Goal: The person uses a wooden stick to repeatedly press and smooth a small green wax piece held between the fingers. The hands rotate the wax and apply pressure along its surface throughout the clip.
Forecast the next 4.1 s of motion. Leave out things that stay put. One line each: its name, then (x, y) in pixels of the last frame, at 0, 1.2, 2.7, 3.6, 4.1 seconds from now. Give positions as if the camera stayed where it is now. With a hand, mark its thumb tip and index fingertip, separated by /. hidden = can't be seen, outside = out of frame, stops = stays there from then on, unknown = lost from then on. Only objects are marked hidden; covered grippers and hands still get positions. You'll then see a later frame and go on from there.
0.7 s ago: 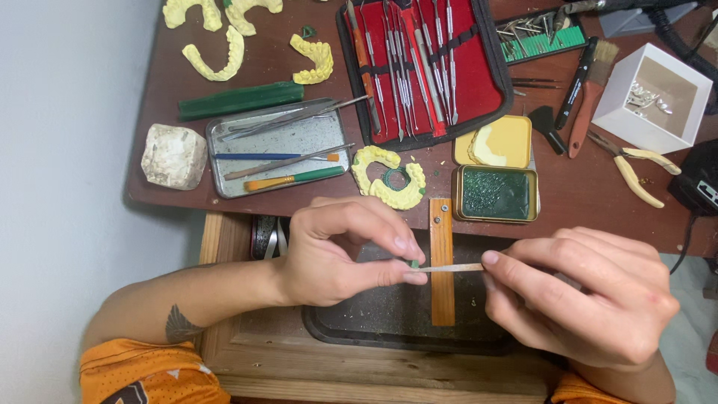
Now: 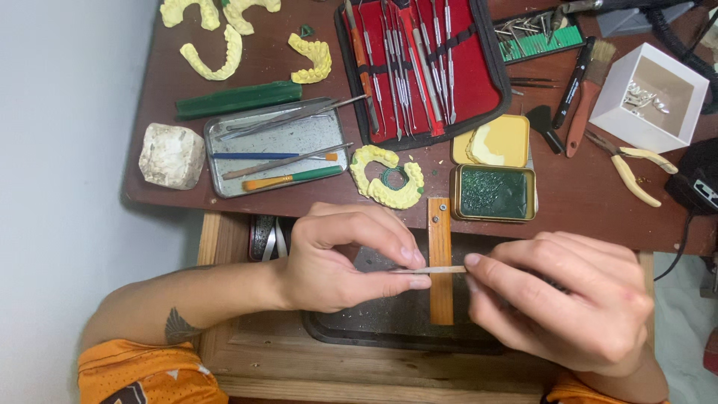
small green wax piece: (412, 267) (416, 269) (410, 272) (413, 276) (420, 280)
thin wooden stick tool: (442, 269) (465, 270) (443, 274) (477, 268) (466, 280)
right hand: (469, 267)/(477, 264) (495, 260)/(499, 266) (473, 269)/(477, 268) (509, 258)/(514, 259) (493, 277)/(497, 273)

